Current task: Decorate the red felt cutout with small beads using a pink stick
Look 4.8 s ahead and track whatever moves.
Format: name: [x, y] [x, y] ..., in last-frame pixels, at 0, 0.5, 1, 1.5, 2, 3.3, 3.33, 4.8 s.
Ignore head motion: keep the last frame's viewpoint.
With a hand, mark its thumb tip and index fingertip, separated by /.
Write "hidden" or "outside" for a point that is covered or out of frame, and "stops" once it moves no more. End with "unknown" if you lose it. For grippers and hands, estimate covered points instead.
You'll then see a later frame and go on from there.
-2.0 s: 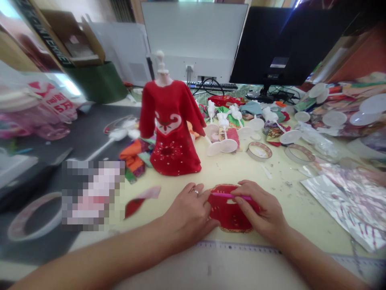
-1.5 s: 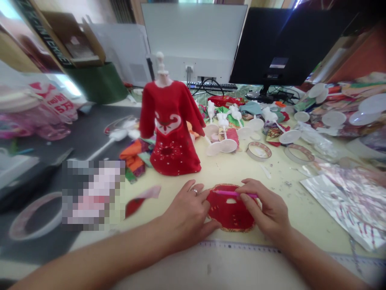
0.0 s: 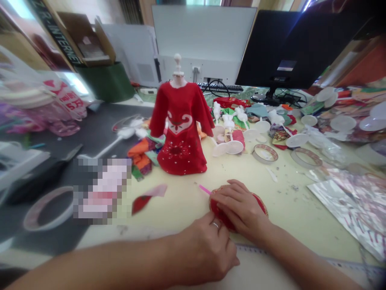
pink stick: [207, 192] [208, 193] [230, 193] [231, 207] [231, 208] [232, 208] [232, 208] [233, 205]
left hand: [239, 258]/[223, 247] [239, 259]/[224, 248] [237, 256]/[226, 243] [237, 246]/[227, 224] [236, 245]/[226, 227] [229, 228]/[215, 216] [229, 228]/[215, 215] [234, 243]/[215, 216]
right hand: [224, 202]/[210, 200] [224, 202]/[210, 200] [243, 204]/[230, 196] [250, 223]/[236, 214] [249, 226]/[235, 215] [247, 224]/[234, 215] [246, 224]/[234, 216] [251, 220]/[237, 211]

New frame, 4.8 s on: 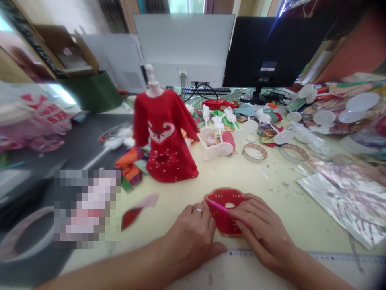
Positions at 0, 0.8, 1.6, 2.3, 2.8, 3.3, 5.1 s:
pink stick: [224, 209] [233, 207] [243, 198] [245, 195] [271, 181] [306, 164] [286, 182]
left hand: [229, 248]/[209, 222] [225, 241]/[207, 225] [217, 233]/[208, 224] [222, 227]/[212, 216] [239, 274]/[237, 231] [232, 245]/[226, 218] [234, 275]/[231, 276]
right hand: [242, 223]/[228, 215] [246, 216]/[235, 209] [252, 203]/[244, 196] [254, 200]/[247, 194] [280, 186]/[276, 180] [308, 164]/[312, 163] [286, 171]/[288, 182]

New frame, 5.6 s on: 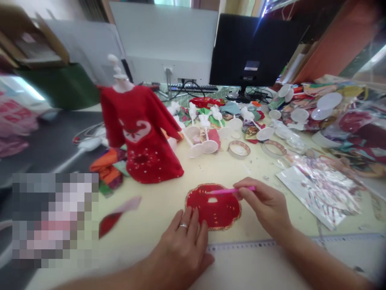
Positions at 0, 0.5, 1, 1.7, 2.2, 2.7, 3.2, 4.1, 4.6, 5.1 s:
pink stick: [230, 191] [209, 204] [208, 205] [206, 209] [207, 209] [205, 209] [206, 209] [208, 205] [213, 204] [215, 195]
left hand: [212, 248]/[206, 224] [214, 250]/[204, 222] [212, 250]/[203, 221] [213, 249]/[203, 221] [213, 247]/[203, 221] [207, 236]/[192, 215] [207, 236]/[193, 214] [202, 228]/[194, 216] [201, 225]/[195, 210] [197, 227]/[194, 208]
right hand: [240, 188]/[235, 189] [218, 206]/[212, 202] [218, 209]/[210, 204] [219, 216]/[207, 210] [220, 217]/[207, 211] [219, 218]/[206, 211] [218, 217]/[205, 212] [221, 214]/[210, 208] [224, 211]/[214, 204] [224, 204]/[216, 199]

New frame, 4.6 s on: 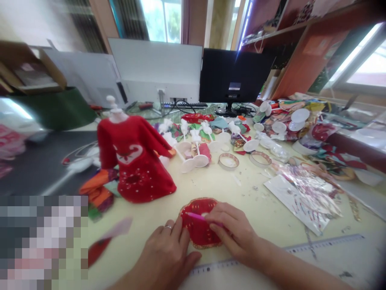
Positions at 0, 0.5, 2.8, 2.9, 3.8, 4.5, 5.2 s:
pink stick: [204, 219] [206, 210] [261, 183] [261, 183] [259, 184] [208, 220] [202, 220]
right hand: [215, 226]/[205, 220] [215, 219]/[207, 214] [260, 174]/[266, 185] [260, 174]/[265, 184] [259, 174]/[262, 184] [214, 220]/[209, 217] [210, 220]/[203, 218]

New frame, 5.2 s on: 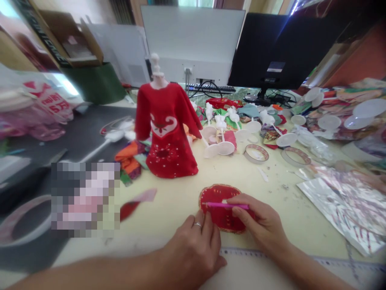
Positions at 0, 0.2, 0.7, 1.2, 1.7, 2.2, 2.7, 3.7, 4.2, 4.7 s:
left hand: [225, 255]/[218, 224] [225, 256]/[218, 225] [225, 255]/[217, 224] [225, 251]/[217, 222] [223, 250]/[215, 222] [223, 247]/[216, 220] [223, 250]/[215, 222] [223, 248]/[215, 219] [224, 248]/[217, 218] [224, 251]/[219, 213]
right hand: [235, 208]/[228, 204] [233, 208]/[227, 203] [232, 207]/[225, 202] [232, 209]/[224, 204] [231, 210]/[223, 204] [232, 212]/[223, 206] [232, 212]/[224, 206] [231, 217]/[223, 209] stops

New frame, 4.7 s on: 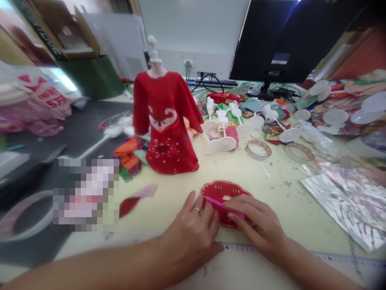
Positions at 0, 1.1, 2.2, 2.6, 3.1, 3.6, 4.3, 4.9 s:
pink stick: [225, 207] [313, 168] [302, 178] [298, 179] [296, 178] [296, 178] [303, 178] [283, 187]
left hand: [225, 246]/[220, 209] [225, 248]/[223, 211] [225, 242]/[218, 212] [225, 240]/[218, 212] [221, 240]/[219, 215] [220, 241]/[217, 216] [222, 237]/[219, 215] [225, 225]/[230, 219]
right hand: [234, 214]/[224, 206] [323, 173]/[319, 166] [304, 170]/[307, 183] [299, 171]/[302, 182] [296, 172]/[302, 184] [297, 171]/[300, 183] [313, 167]/[306, 175] [289, 177]/[285, 187]

